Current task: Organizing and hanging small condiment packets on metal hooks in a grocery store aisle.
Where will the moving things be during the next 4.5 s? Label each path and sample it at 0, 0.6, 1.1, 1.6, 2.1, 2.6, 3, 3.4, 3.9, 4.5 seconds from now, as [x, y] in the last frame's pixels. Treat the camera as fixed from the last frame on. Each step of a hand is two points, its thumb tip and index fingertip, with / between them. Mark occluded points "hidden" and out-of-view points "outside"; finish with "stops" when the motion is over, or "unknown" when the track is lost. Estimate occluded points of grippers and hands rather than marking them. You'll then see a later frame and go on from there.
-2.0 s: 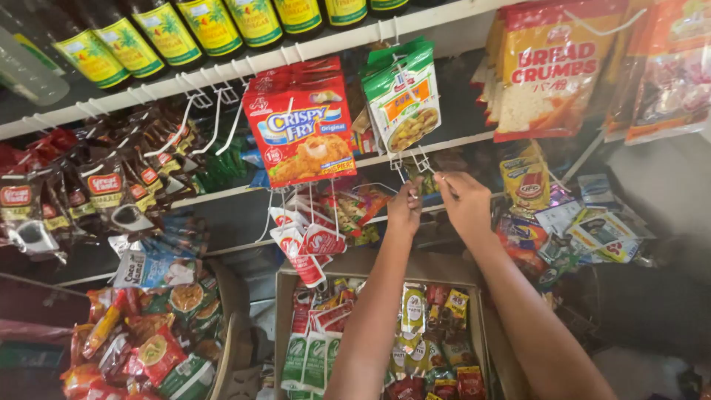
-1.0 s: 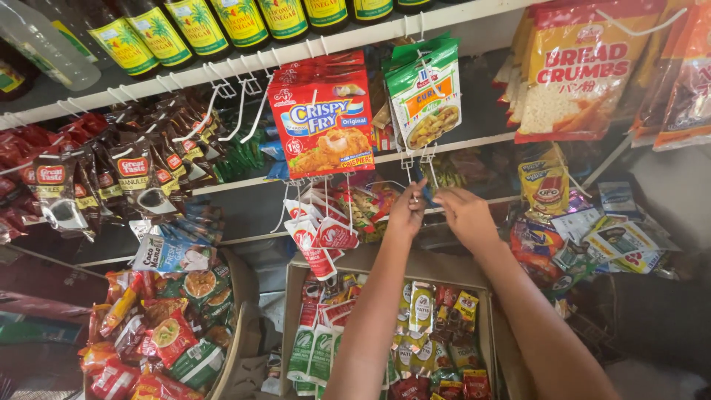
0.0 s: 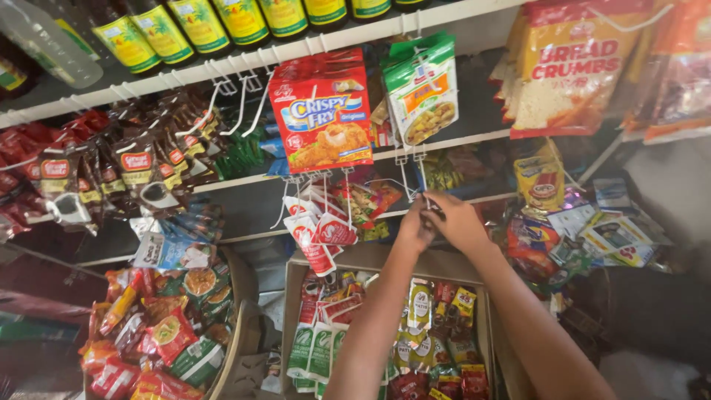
bunch of green curry mix packets: [422, 92] [422, 92] [422, 92] [422, 92] [412, 81] [412, 77] [424, 57] [469, 50] [462, 71] [447, 87]
left hand: [418, 196]/[428, 199] [544, 88]/[562, 86] [609, 39]/[619, 38] [452, 108]/[447, 99] [423, 115]/[393, 68] [432, 97]/[397, 47] [444, 76]/[411, 24] [473, 79]/[457, 18] [459, 109]/[450, 48] [348, 146]/[337, 141]
right hand: [424, 213]/[426, 194] [635, 48]/[683, 1] [654, 30]/[655, 30] [466, 91]/[475, 58] [430, 71]/[418, 69] [427, 57]/[419, 61] [444, 46]/[433, 47] [500, 21]/[486, 27] [480, 67]/[468, 64] [365, 91]/[376, 65]

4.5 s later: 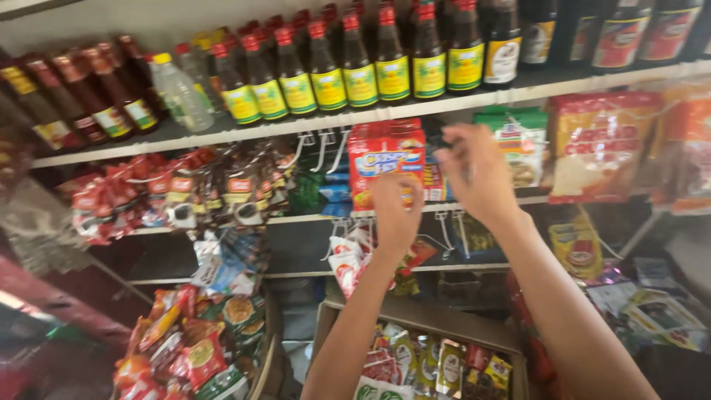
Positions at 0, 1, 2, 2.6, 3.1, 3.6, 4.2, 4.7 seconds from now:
bunch of red Crispy Fry packets: [387, 164] [384, 163] [433, 160] [437, 152] [436, 167] stops
left hand: [421, 189]/[413, 183] [386, 181]/[351, 158] [436, 175]/[397, 156] [428, 188]/[389, 162] [444, 274]/[434, 243] [439, 392]/[428, 357] outside outside
right hand: [450, 145]/[460, 129] [383, 153]/[375, 145] [442, 150]/[436, 142] [443, 166]/[441, 134] [449, 272]/[445, 241] [443, 393]/[438, 358] outside outside

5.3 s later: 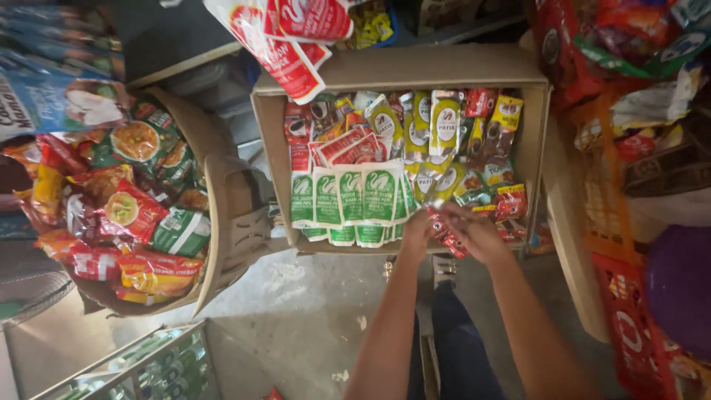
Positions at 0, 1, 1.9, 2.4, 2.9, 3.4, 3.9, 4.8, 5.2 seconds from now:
yellow Patis fish sauce pouch: [444, 181] [450, 196] [416, 238] [348, 242] [91, 227] outside outside outside outside
left hand: [425, 209]/[429, 207] [436, 228]/[439, 218] [418, 256]/[409, 225] [367, 312]/[331, 240] unknown
right hand: [455, 221]/[447, 206] [453, 208]/[451, 199] [435, 211]/[424, 206] [364, 237]/[357, 224] unknown

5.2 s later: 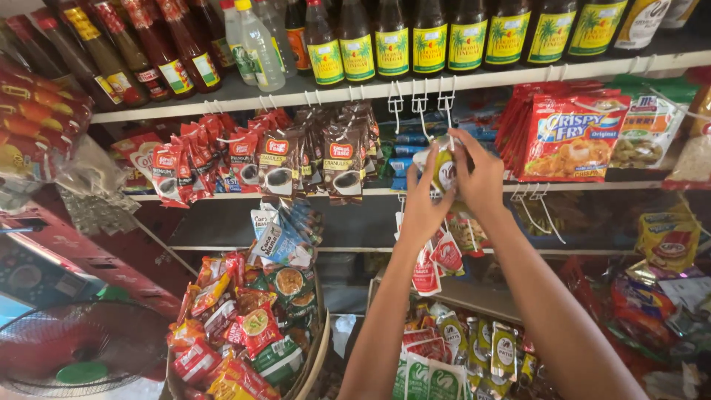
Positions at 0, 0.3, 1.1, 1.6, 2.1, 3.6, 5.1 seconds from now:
yellow Patis fish sauce pouch: [443, 168] [440, 162] [429, 147] stops
yellow Patis fish sauce pouch: [504, 351] [504, 351] [504, 351] [504, 351] [504, 351] [492, 321] [545, 387]
left hand: [453, 191]/[434, 146] [450, 193]/[434, 148] [482, 354]/[481, 329] outside/[492, 397] outside/[490, 392] [480, 356]/[468, 323] outside
right hand: [455, 149]/[453, 131] [453, 147]/[448, 127] [495, 347]/[487, 323] outside outside [477, 332]/[508, 321] [551, 389]/[550, 380]

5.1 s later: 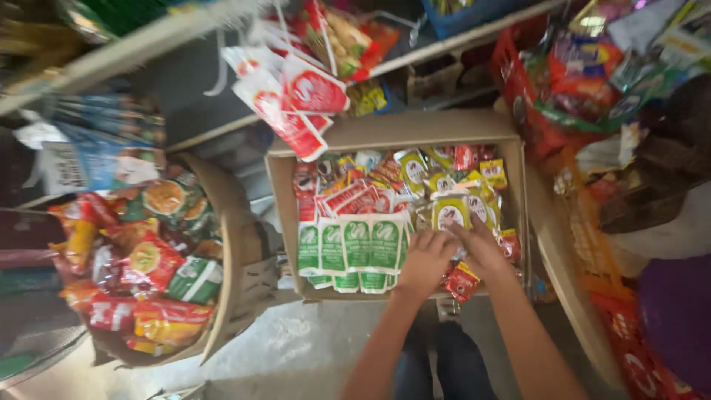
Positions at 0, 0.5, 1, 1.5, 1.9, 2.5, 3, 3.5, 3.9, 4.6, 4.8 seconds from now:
yellow Patis fish sauce pouch: [450, 217] [447, 230] [443, 208] [360, 195] [158, 88] outside outside outside outside outside outside
left hand: [445, 257]/[454, 238] [438, 304]/[453, 297] [432, 306]/[426, 286] [322, 259]/[298, 222] outside outside outside outside outside [374, 205]/[359, 171] [412, 249]/[403, 219]
right hand: [451, 221]/[455, 208] [453, 221]/[436, 224] [455, 211]/[441, 216] [337, 234]/[346, 181] outside outside outside outside outside [382, 214]/[361, 176] [417, 252]/[406, 223]

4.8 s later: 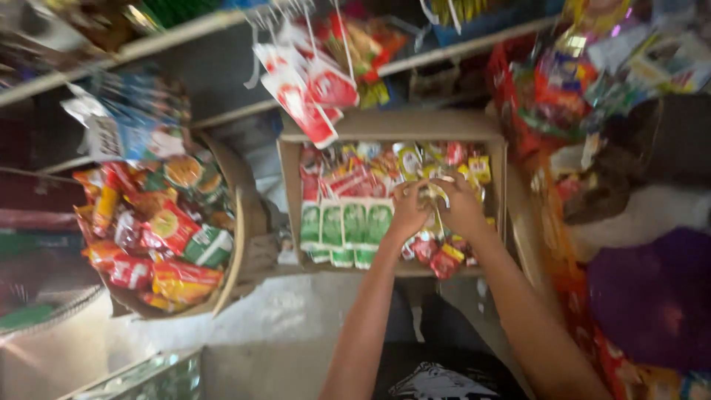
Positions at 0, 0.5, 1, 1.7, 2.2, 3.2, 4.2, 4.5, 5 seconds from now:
yellow Patis fish sauce pouch: hidden [428, 194] [428, 194] [421, 194] [442, 209] [402, 213] [131, 2] [130, 4] outside
left hand: [432, 202]/[427, 177] [428, 238]/[428, 229] [430, 223]/[418, 206] [428, 221]/[418, 219] [429, 233]/[420, 226] [398, 202]/[376, 185] [165, 25]/outside [162, 25]/outside [162, 22]/outside
right hand: [440, 201]/[433, 177] [442, 242]/[438, 226] [435, 224]/[434, 207] [432, 240]/[428, 220] [451, 201]/[443, 200] [415, 181]/[405, 182] outside outside outside

